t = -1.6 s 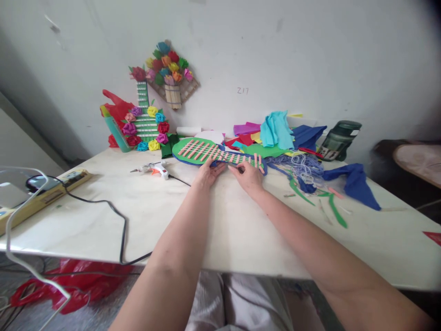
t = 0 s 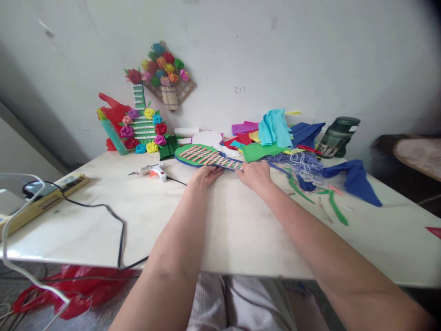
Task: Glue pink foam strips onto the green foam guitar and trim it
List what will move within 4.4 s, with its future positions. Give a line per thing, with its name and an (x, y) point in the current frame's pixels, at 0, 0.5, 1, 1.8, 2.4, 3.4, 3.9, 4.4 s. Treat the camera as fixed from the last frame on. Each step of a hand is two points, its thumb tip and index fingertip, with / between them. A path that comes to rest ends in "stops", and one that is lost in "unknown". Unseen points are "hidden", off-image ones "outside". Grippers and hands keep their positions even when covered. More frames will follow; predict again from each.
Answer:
black-handled scissors: (241, 165) (241, 170) (240, 175) (243, 175) (241, 175) (237, 174) (233, 174) (232, 173)
right hand: (237, 170)/(243, 170) (236, 172)/(242, 173) (238, 173)/(235, 172) (240, 178)/(240, 175) (241, 177)/(240, 174) (237, 177)/(236, 174) (233, 178)/(234, 176) (232, 178)/(232, 176)

